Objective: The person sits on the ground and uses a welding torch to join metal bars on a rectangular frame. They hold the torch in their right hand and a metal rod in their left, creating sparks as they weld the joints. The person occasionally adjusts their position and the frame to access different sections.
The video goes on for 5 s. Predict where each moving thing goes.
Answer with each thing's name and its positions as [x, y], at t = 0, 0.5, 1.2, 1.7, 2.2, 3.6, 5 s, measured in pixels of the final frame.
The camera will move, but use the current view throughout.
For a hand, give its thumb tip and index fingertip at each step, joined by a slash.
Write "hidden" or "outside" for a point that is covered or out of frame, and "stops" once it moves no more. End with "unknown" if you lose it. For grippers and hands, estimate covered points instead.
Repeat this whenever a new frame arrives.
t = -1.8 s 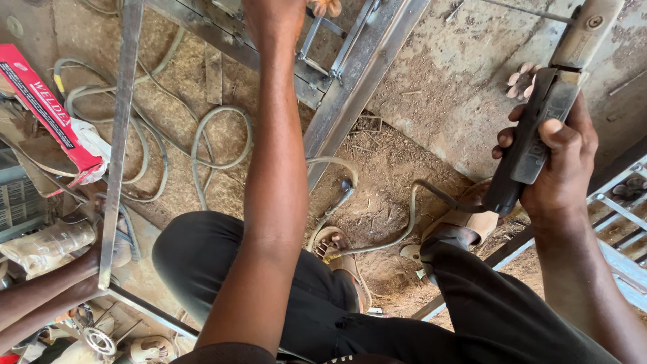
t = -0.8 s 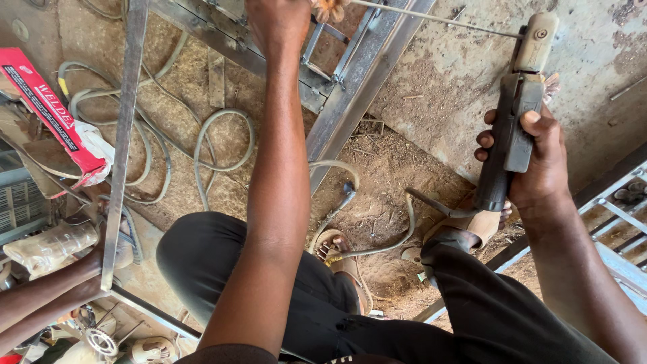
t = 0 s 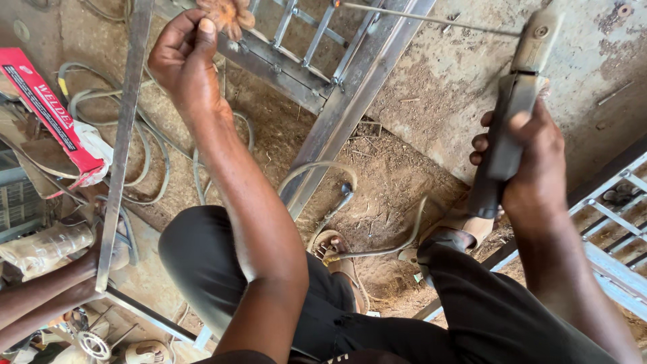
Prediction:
welding electrode holder with rod: [517, 111] [499, 110] [498, 93] [509, 34] [505, 21] outside outside
rusty orange metal flower: [227, 13] [118, 20] [104, 44] [102, 49] [80, 51] [78, 71] [47, 57]
left hand: [210, 20]/[201, 8] [105, 34]/[94, 26] [100, 62]/[88, 52] [98, 61]/[95, 62] [88, 74]/[83, 72] [93, 82]/[92, 76] [58, 78]/[71, 81]
right hand: [540, 104]/[506, 101] [464, 143]/[489, 93] [482, 73]/[477, 55] [434, 59]/[458, 34] [491, 1]/[492, 23] [421, 118]/[437, 89] outside

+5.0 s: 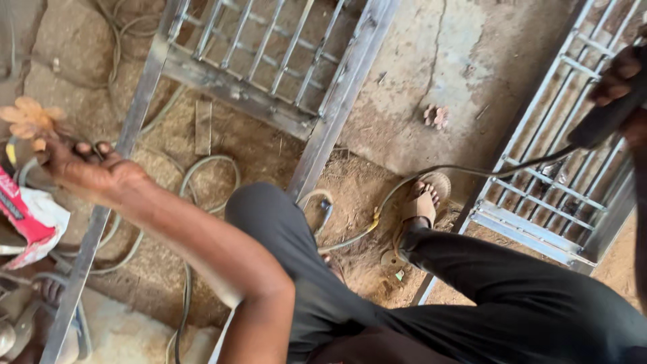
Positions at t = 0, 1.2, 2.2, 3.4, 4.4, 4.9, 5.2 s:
welding electrode holder with rod: [619, 106] [428, 165] [458, 99] [427, 79] [435, 83] [437, 88] [450, 89]
rusty orange metal flower: [32, 118] [41, 98] [255, 105] [406, 148] [406, 148] hidden hidden
left hand: [37, 139]/[46, 143] [37, 124]/[19, 121] [227, 96]/[226, 86] [381, 132]/[376, 111] [395, 128]/[391, 105] [414, 128]/[408, 105] [436, 134]/[434, 110]
right hand: outside/[632, 53] [428, 196]/[447, 155] [430, 119]/[442, 104] [395, 107]/[422, 95] [399, 106]/[424, 88] [408, 105]/[422, 91] [439, 98]/[433, 94]

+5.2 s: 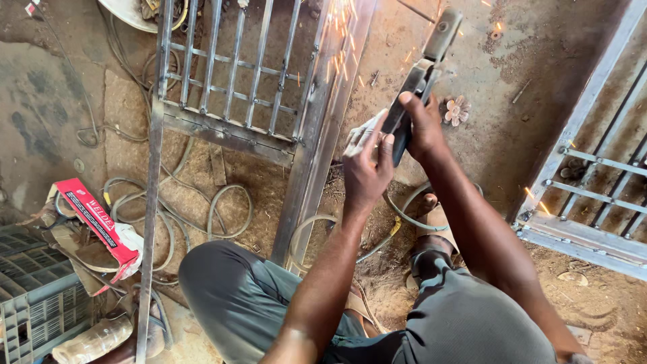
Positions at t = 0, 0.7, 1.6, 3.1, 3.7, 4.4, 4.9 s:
welding electrode holder with rod: [419, 83] [417, 85] [401, 95] [505, 178] [471, 174] [436, 164] [417, 165]
rusty orange metal flower: hidden hidden hidden [397, 188] [357, 162] hidden hidden
left hand: [389, 134]/[383, 113] [383, 139]/[382, 120] [365, 144]/[363, 129] [382, 183]/[377, 182] [347, 164]/[349, 164] [268, 134]/[262, 141] [268, 131]/[263, 138]
right hand: [405, 96]/[407, 93] [402, 100]/[406, 99] [371, 118]/[391, 101] [478, 203]/[507, 165] [447, 199]/[474, 166] [421, 193]/[438, 155] [409, 189]/[418, 160]

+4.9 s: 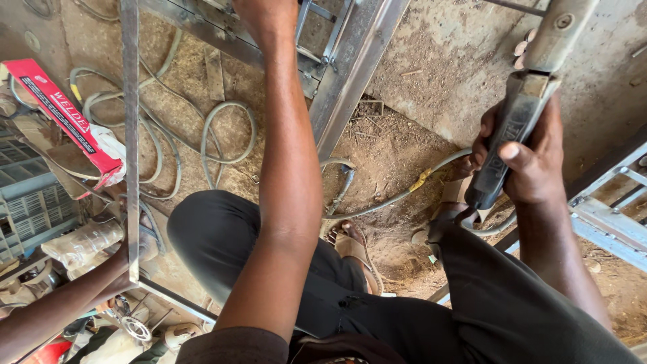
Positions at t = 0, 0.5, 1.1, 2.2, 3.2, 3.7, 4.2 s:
welding electrode holder with rod: [526, 101] [498, 98] [488, 96] [510, 94] [514, 92] [574, 129] outside
left hand: outside outside outside outside outside outside [500, 73]/[504, 44]
right hand: [503, 142]/[522, 87] [489, 122]/[487, 83] [493, 116]/[468, 82] [499, 122]/[492, 80] [504, 122]/[496, 85] [561, 150]/[553, 121] outside

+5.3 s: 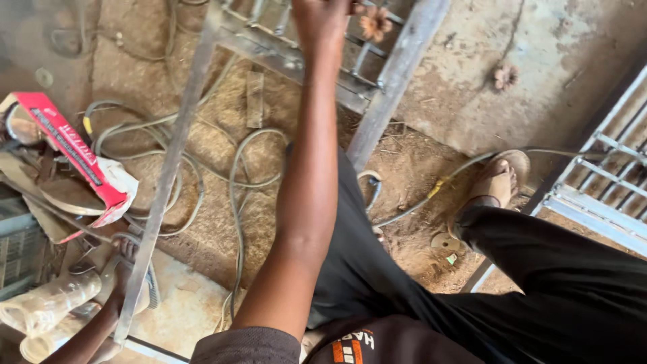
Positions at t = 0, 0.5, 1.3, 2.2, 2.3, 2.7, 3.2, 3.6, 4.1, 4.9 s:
welding electrode holder with rod: hidden [492, 26] [423, 20] [389, 31] [385, 36] [387, 32] [377, 33] [382, 36] [389, 34] [380, 38]
pinkish-grey metal flower: [354, 5] [208, 33] [226, 8] [227, 3] [228, 4] [227, 4] [229, 4] [231, 5] [230, 16] [229, 12]
left hand: outside [204, 43]/[202, 40] [208, 6]/[214, 28] [211, 2]/[216, 10] [212, 1]/[215, 10] [211, 2]/[216, 11] [213, 0]/[218, 14] [213, 1]/[217, 13] [191, 8]/[198, 22] [204, 3]/[198, 10]
right hand: [563, 154]/[578, 137] [484, 34]/[472, 28] [426, 51]/[417, 25] [382, 45]/[389, 35] [379, 49]/[386, 37] [377, 41]/[387, 32] [368, 38]/[373, 30] [375, 43]/[377, 30] [384, 42]/[384, 32] [376, 40]/[374, 37]

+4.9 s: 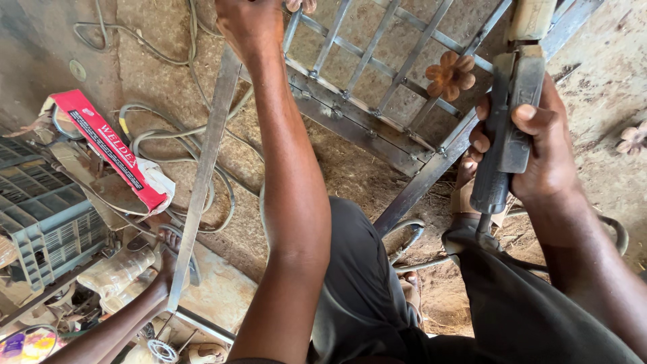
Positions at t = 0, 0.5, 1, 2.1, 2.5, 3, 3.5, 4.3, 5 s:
welding electrode holder with rod: [518, 93] [500, 95] [501, 91] [502, 82] [419, 130] [515, 85] [472, 79] [465, 85] [480, 82]
pinkish-grey metal flower: [300, 4] [300, 5] [301, 3] outside [186, 8] outside outside outside outside
left hand: outside outside/[271, 8] outside/[268, 7] outside [157, 13]/[146, 6] [243, 1]/outside outside [226, 3]/[227, 4] [224, 13]/[213, 4]
right hand: [516, 107]/[504, 77] [503, 108]/[481, 80] [502, 105]/[485, 75] [483, 118]/[496, 61] [412, 179]/[452, 95] [477, 139]/[522, 66] [437, 139]/[506, 56] [427, 145]/[496, 62] [435, 143]/[507, 65]

